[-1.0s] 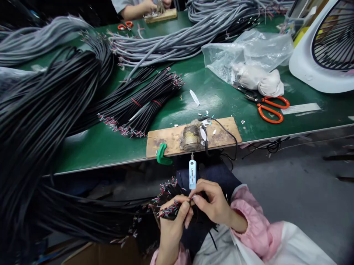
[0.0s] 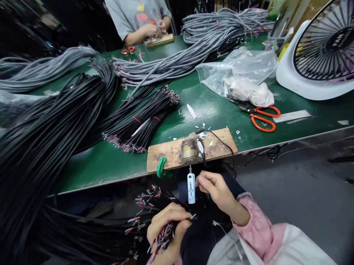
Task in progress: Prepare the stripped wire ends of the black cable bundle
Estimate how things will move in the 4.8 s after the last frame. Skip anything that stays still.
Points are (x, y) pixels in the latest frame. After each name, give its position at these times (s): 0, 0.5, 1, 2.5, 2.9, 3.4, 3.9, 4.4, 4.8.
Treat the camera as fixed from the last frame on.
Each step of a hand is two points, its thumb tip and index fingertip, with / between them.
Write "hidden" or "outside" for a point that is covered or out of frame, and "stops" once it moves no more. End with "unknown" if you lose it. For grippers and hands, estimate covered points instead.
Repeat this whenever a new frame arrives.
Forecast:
black cable bundle with stripped ends: (164, 233) (165, 223) (169, 221) outside (184, 256) (190, 253) (183, 245) (189, 252) (206, 258)
left hand: (191, 214)/(191, 220) (190, 205)/(190, 211) (191, 205)/(192, 212) (208, 259)/outside (198, 240)/(197, 245) (203, 234)/(206, 237) (196, 228)/(197, 230) (197, 237)/(197, 238) (209, 252)/(214, 248)
right hand: (197, 181)/(196, 191) (189, 176)/(186, 187) (199, 184)/(189, 195) (199, 247)/(196, 242) (208, 226)/(209, 230) (206, 229)/(204, 238) (204, 231)/(206, 231) (182, 224)/(195, 211) (162, 243)/(171, 226)

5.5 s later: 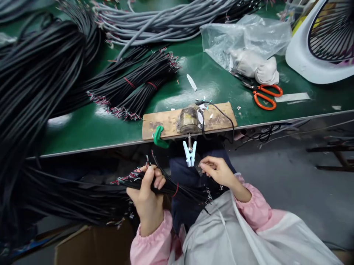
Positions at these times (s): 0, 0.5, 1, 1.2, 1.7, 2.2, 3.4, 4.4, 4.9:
black cable bundle with stripped ends: (160, 185) (168, 186) (173, 186) (171, 186) (171, 183) (164, 183) (174, 189) (169, 194) (170, 193)
left hand: (156, 167)/(149, 169) (186, 175)/(187, 182) (191, 175)/(192, 180) (188, 175)/(189, 181) (192, 174)/(192, 182) (189, 172)/(187, 178) (195, 180)/(192, 184) (189, 181)/(189, 188) (189, 181)/(191, 187)
right hand: (198, 165)/(199, 167) (193, 173)/(189, 174) (196, 167)/(193, 171) (196, 170)/(193, 172) (192, 169)/(192, 173) (192, 143)/(179, 158) (181, 182)/(183, 184) (194, 178)/(191, 183) (190, 178)/(187, 180)

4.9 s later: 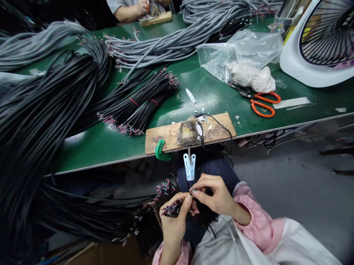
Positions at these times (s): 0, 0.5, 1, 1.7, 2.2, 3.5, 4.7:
black cable bundle with stripped ends: (173, 208) (174, 212) (172, 209) (170, 202) (168, 199) (171, 205) (161, 206)
left hand: (192, 194)/(194, 201) (193, 200)/(196, 211) (190, 196)/(192, 209) (188, 193)/(190, 205) (189, 188)/(190, 198) (192, 193)/(191, 202) (186, 191)/(184, 197)
right hand: (192, 192)/(189, 193) (194, 200)/(196, 201) (191, 199)/(187, 198) (191, 196)/(185, 195) (193, 188)/(187, 189) (195, 190)/(189, 194) (191, 156)/(194, 170)

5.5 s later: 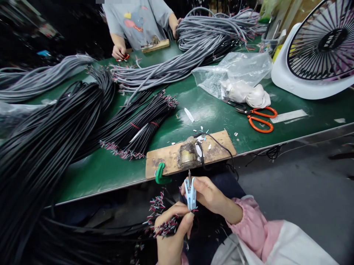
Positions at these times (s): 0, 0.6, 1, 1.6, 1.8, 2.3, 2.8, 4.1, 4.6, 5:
black cable bundle with stripped ends: (169, 225) (176, 234) (178, 251) (172, 258) (172, 257) (172, 262) (171, 263) (170, 253) (179, 257) (177, 253)
left hand: (193, 209)/(194, 219) (198, 219)/(197, 231) (201, 235)/(202, 249) (196, 239)/(198, 249) (195, 237)/(197, 250) (196, 242)/(198, 255) (196, 244)/(197, 257) (190, 233)/(191, 244) (200, 234)/(200, 252) (196, 229)/(196, 236)
right hand: (194, 178)/(182, 199) (197, 217)/(199, 220) (200, 233)/(211, 244) (205, 229)/(200, 232) (202, 236)/(207, 252) (204, 231)/(202, 233) (204, 233)/(203, 237) (196, 234)/(189, 235) (199, 239)/(203, 240) (195, 226)/(196, 231)

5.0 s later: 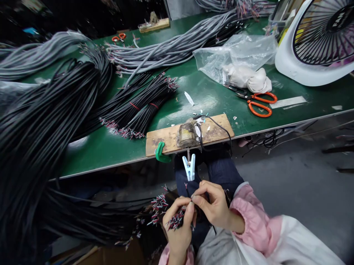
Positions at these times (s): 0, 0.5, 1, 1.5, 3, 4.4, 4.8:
black cable bundle with stripped ends: (175, 219) (172, 218) (171, 219) (171, 219) (168, 214) (169, 214) (172, 216)
left hand: (193, 201)/(193, 207) (191, 201)/(191, 208) (191, 204)/(192, 212) (188, 202)/(190, 213) (185, 199)/(184, 201) (186, 199)/(186, 200) (191, 199)/(190, 205)

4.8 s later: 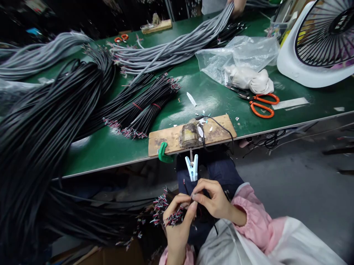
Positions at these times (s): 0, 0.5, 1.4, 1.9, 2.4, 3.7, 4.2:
black cable bundle with stripped ends: (175, 216) (174, 218) (175, 225) (174, 223) (174, 221) (175, 211) (181, 215)
left hand: (194, 200)/(192, 205) (194, 202)/(194, 212) (194, 207)/(196, 215) (194, 206)/(197, 217) (193, 205)/(195, 213) (191, 196)/(190, 195) (196, 196)/(200, 196)
right hand: (191, 196)/(191, 199) (192, 202)/(192, 202) (199, 203)/(196, 207) (197, 203)/(195, 203) (197, 203)/(192, 204) (193, 195)/(194, 199) (194, 181)/(194, 182)

